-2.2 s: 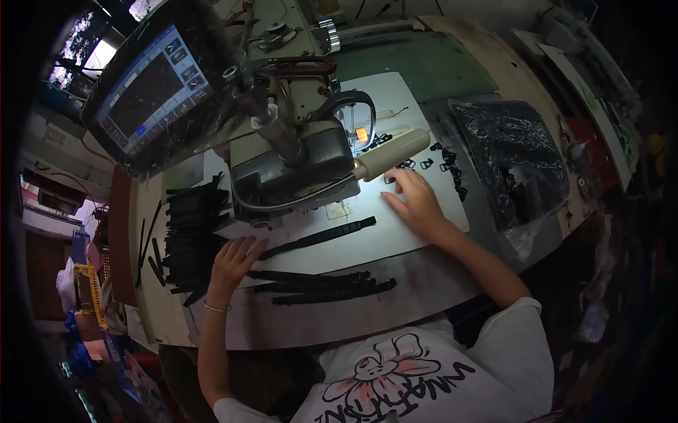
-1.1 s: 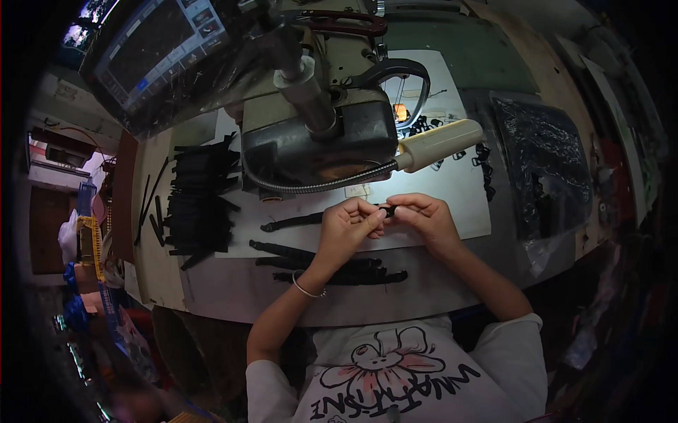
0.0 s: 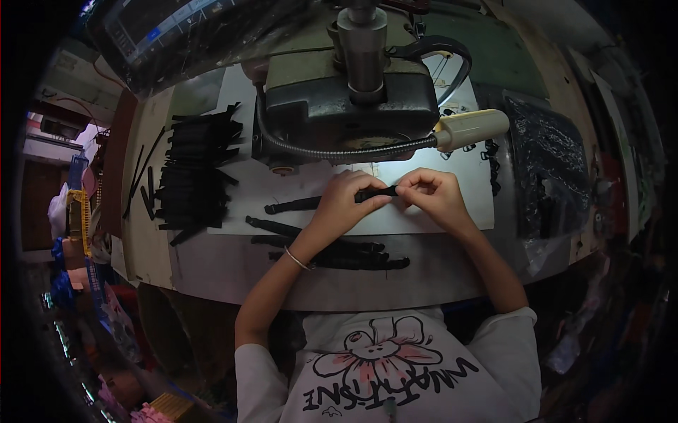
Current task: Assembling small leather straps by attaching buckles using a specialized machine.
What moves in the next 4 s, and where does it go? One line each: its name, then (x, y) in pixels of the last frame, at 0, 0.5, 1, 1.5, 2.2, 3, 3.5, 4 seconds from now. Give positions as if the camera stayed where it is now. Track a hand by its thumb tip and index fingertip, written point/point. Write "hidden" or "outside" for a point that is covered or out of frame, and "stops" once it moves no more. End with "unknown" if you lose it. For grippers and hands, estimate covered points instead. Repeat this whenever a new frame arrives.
black strap: (316, 202) (317, 202) (318, 201) (314, 202) (311, 201) (305, 204) (305, 205) (297, 201)
left hand: (384, 200)/(378, 186) (387, 188)/(381, 187) (387, 193)/(382, 192) (384, 193)/(379, 193) (385, 188)/(379, 186) (380, 205)/(375, 195) (383, 205)/(380, 194) (365, 194)/(367, 177)
right hand: (402, 188)/(401, 188) (404, 189)/(412, 189) (399, 194)/(407, 192) (397, 196)/(402, 192) (397, 193)/(401, 188) (392, 201)/(394, 195) (391, 204)/(391, 198) (384, 185)/(384, 184)

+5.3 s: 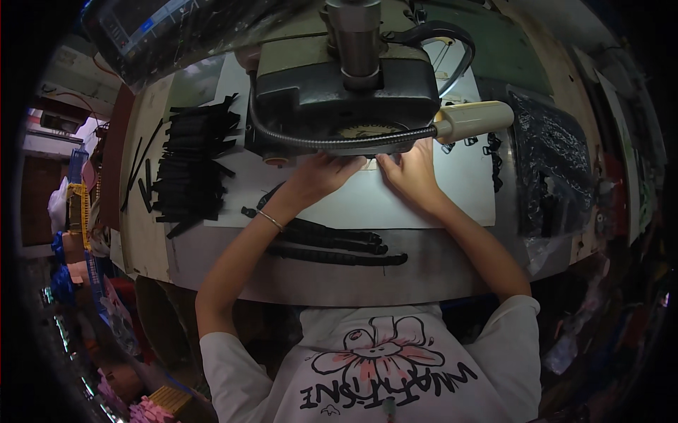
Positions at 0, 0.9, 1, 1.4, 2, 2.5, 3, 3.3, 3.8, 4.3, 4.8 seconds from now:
black strap: (272, 194) (290, 179) (291, 177) (284, 168) (297, 163) (283, 167) (295, 173) (294, 174) (322, 211) (287, 204) (287, 204)
small black buckle: hidden hidden hidden hidden hidden hidden (389, 183) (387, 174) (388, 210) hidden hidden
left hand: (348, 168)/(362, 157) (343, 180)/(366, 163) (342, 181)/(365, 163) (338, 181)/(361, 160) (341, 183)/(361, 161) (347, 170)/(352, 154) (364, 181)/(363, 179) (363, 189)/(359, 191) (330, 205)/(324, 195) (200, 222)/(192, 219) (198, 224)/(196, 217)
right hand: (381, 157)/(383, 141) (381, 160)/(383, 156) (383, 158)/(382, 153) (384, 155)/(386, 149) (380, 156)/(394, 161) (385, 155)/(389, 150) (385, 162)/(383, 184) (389, 171)/(382, 187) (386, 216)/(381, 204) outside (319, 266)/(306, 231)

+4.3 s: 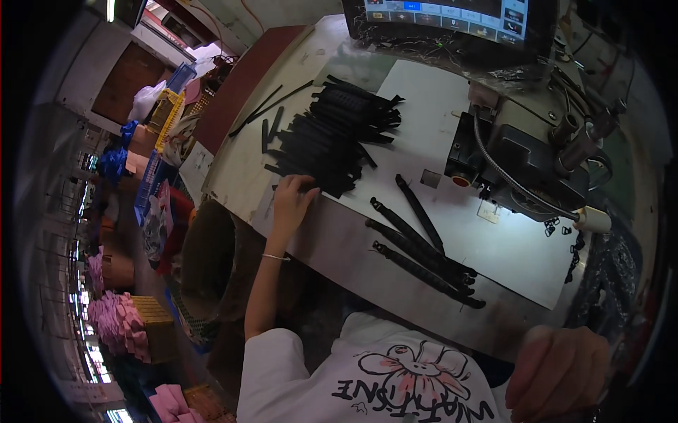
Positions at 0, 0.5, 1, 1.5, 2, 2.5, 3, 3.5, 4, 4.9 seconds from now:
black strap: hidden hidden (448, 236) (492, 232) (490, 233) (476, 216) (476, 216) (476, 216) (478, 222) (483, 217)
small black buckle: hidden hidden (551, 232) (551, 232) (548, 233) (504, 250) (495, 246) (498, 279) (518, 257) (514, 246)
left hand: (316, 188)/(310, 181) (311, 188)/(312, 182) (398, 230)/(399, 223) (477, 243)/(475, 232) (475, 244)/(479, 232) (499, 247)/(491, 242) (490, 249)/(480, 252) (490, 273)/(484, 276) (496, 257)/(494, 245) (501, 248)/(500, 243)
right hand: outside (405, 281)/(414, 247) (444, 264)/(453, 227) (486, 243)/(484, 235) (545, 240)/(548, 234) (501, 256)/(497, 250) (493, 260)/(490, 249) (499, 281)/(496, 277) (518, 253)/(514, 254) (510, 255)/(518, 253)

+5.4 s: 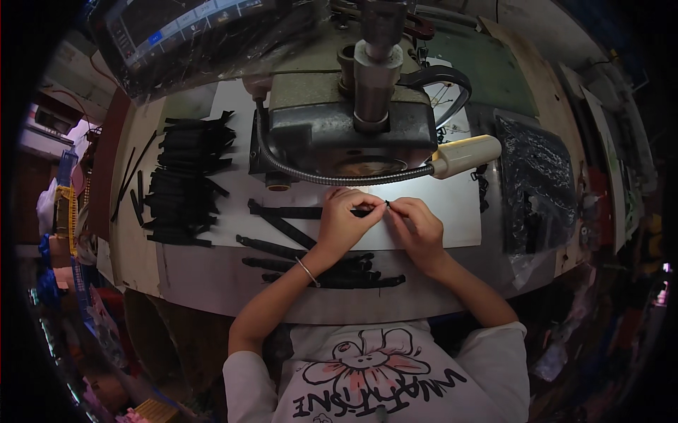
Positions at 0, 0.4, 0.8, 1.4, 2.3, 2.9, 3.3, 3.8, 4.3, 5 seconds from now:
black strap: (315, 213) (311, 212) (307, 213) (302, 214) (295, 197) (293, 197) (292, 195) (288, 196) (282, 191) (300, 189)
small black buckle: (387, 203) (388, 203) (389, 203) (379, 216) hidden hidden hidden hidden hidden hidden
left hand: (381, 207)/(376, 207) (379, 209)/(375, 206) (379, 209)/(374, 202) (368, 225)/(370, 212) (339, 196)/(353, 181) (338, 195)/(355, 178) (337, 196)/(356, 178) (335, 194)/(350, 180) (333, 192)/(351, 179) (345, 206)/(366, 181)
right hand: (392, 214)/(396, 205) (394, 209)/(395, 202) (394, 209)/(397, 203) (380, 219)/(381, 214) (367, 171)/(371, 163) (368, 169)/(373, 163) (372, 170)/(377, 162) (373, 176)/(374, 160) (371, 184)/(378, 179) (374, 183)/(377, 171)

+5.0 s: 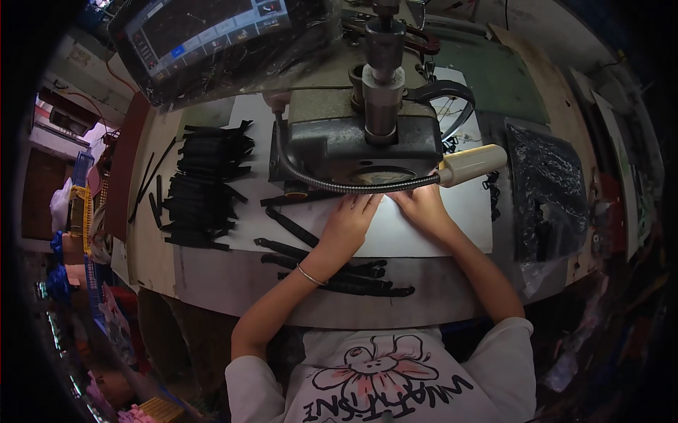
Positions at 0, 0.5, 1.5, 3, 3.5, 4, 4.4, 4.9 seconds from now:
black strap: (317, 196) (318, 194) (317, 194) (322, 189) (330, 198) (336, 242) (299, 226) (366, 218)
small black buckle: hidden hidden hidden hidden (391, 210) (347, 274) (240, 238) (276, 231)
left hand: (360, 213)/(381, 189) (361, 214)/(378, 189) (360, 214)/(380, 190) (354, 214)/(368, 190) (367, 217)/(385, 219) (336, 264)/(350, 267) (237, 242)/(239, 246) (381, 224)/(375, 216)
right hand: (389, 191)/(392, 180) (390, 184)/(391, 168) (400, 196)/(395, 186) (395, 201)/(392, 186) (388, 212)/(394, 211) (282, 189)/(284, 187) (352, 225)/(355, 223) (406, 209)/(410, 202)

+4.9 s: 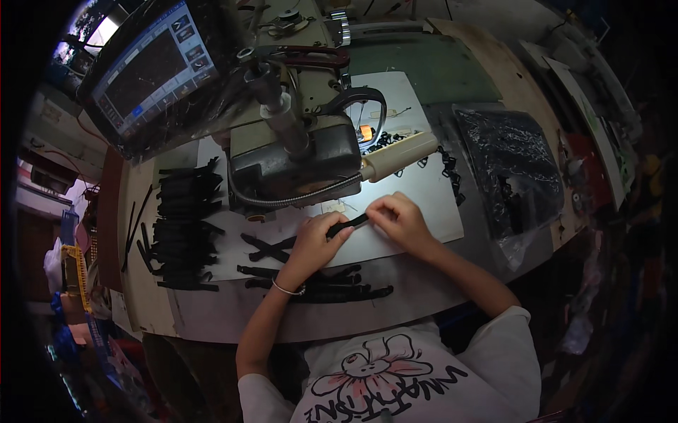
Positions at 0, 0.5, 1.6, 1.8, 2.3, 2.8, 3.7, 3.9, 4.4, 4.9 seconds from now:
black strap: (335, 229) (294, 246) (297, 244) (297, 244) (297, 244) (297, 244) (294, 244) stops
left hand: (351, 233)/(344, 226) (351, 227)/(352, 213) (354, 234)/(354, 232) (353, 226)/(355, 225) (358, 225)/(359, 223) (364, 238)/(366, 235) (357, 227)/(351, 224) (357, 228)/(351, 226) (356, 229)/(350, 226) (353, 227)/(347, 220)
right hand: (371, 214)/(373, 206) (383, 179)/(382, 173) (369, 228)/(367, 229) (371, 220)/(363, 227) (380, 213)/(368, 220) (374, 245)/(370, 245) (373, 224)/(380, 223) (370, 227)/(376, 226) (369, 227)/(375, 225) (366, 228)/(368, 223)

